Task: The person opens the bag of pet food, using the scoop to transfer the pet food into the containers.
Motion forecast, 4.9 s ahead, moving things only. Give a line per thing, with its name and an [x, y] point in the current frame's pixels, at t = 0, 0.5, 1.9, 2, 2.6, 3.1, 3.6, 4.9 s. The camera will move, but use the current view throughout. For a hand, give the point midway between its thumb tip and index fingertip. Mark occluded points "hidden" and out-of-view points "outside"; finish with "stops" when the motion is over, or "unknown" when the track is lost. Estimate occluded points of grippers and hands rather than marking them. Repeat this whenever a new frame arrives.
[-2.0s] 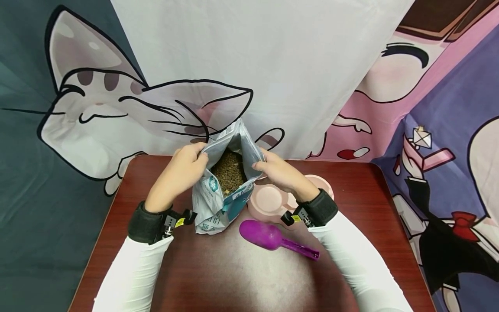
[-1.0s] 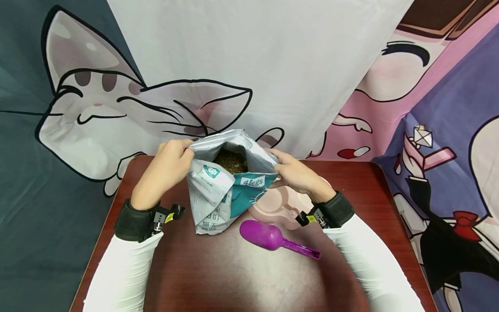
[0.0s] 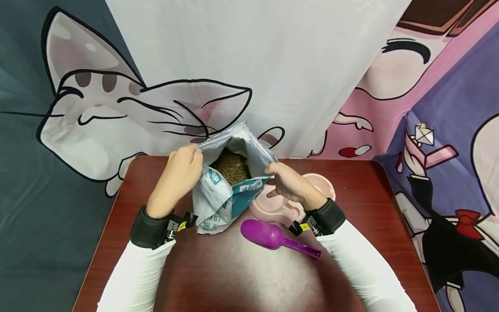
silver and teal pet food bag: [229, 179] [226, 180] [212, 182] [212, 181] [195, 180] [182, 180] [190, 184] [198, 192]
left hand: [194, 149] [189, 152] [177, 155] [179, 154] [164, 149] [153, 149] [165, 157] [179, 177]
right hand: [256, 170] [251, 172] [236, 189] [237, 188] [218, 191] [200, 196] [209, 198] [224, 166]

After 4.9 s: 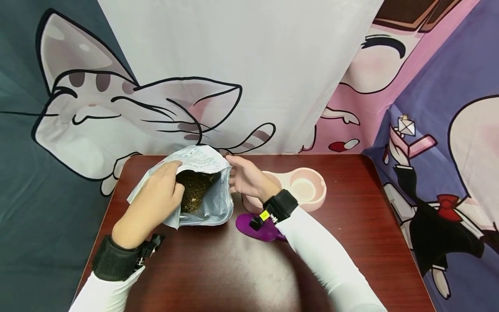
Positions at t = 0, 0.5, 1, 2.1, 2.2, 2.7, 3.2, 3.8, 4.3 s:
silver and teal pet food bag: [192, 186] [187, 184] [175, 181] [189, 185] [189, 185] [192, 187] [186, 187] [185, 187] [180, 193]
left hand: [173, 171] [162, 166] [146, 158] [167, 163] [170, 164] [175, 169] [163, 166] [162, 168] [155, 175]
right hand: [216, 161] [204, 162] [191, 159] [214, 184] [217, 184] [222, 191] [216, 192] [248, 189] [269, 204]

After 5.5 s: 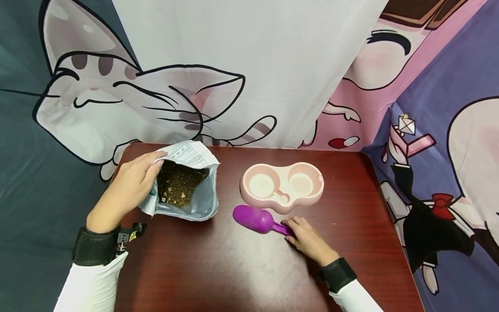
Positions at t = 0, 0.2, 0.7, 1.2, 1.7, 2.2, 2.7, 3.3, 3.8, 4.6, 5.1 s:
purple plastic scoop: [263, 222] [263, 222] [263, 222] [261, 225] [260, 229] [261, 224] [264, 218] [264, 217] [261, 217] [262, 209] [260, 199]
right hand: [278, 230] [278, 231] [278, 232] [275, 234] [275, 237] [276, 231] [279, 229] [281, 227] [279, 227] [279, 222] [281, 216]

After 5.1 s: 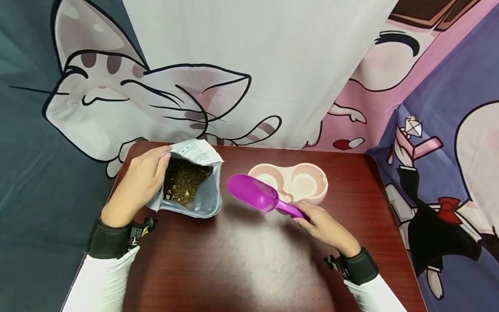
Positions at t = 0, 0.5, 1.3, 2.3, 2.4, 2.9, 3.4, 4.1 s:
purple plastic scoop: [265, 198] [257, 191] [237, 193] [216, 194] [214, 194] [208, 194] [200, 194] [195, 189]
right hand: [285, 216] [279, 210] [259, 200] [234, 199] [231, 200] [218, 200] [213, 204] [206, 198]

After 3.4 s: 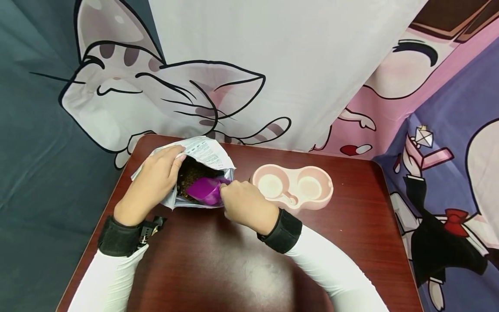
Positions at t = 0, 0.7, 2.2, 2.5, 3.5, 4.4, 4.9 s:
purple plastic scoop: [210, 191] [204, 186] [197, 183] [197, 182] [203, 184] stops
right hand: [222, 201] [214, 195] [204, 187] [205, 188] [211, 192] [210, 186] [215, 186]

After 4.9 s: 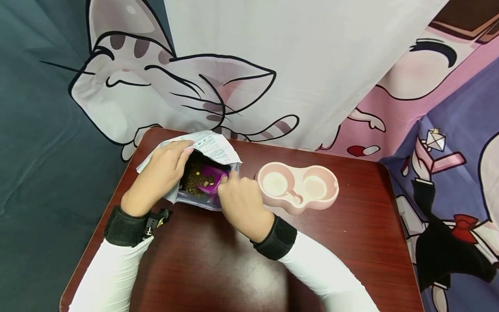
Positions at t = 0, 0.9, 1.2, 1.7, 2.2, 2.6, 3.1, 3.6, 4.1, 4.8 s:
right hand: [222, 182] [222, 187] [221, 186] [218, 186] [218, 187] [217, 188] [215, 188] [215, 189] [220, 193] [230, 193]

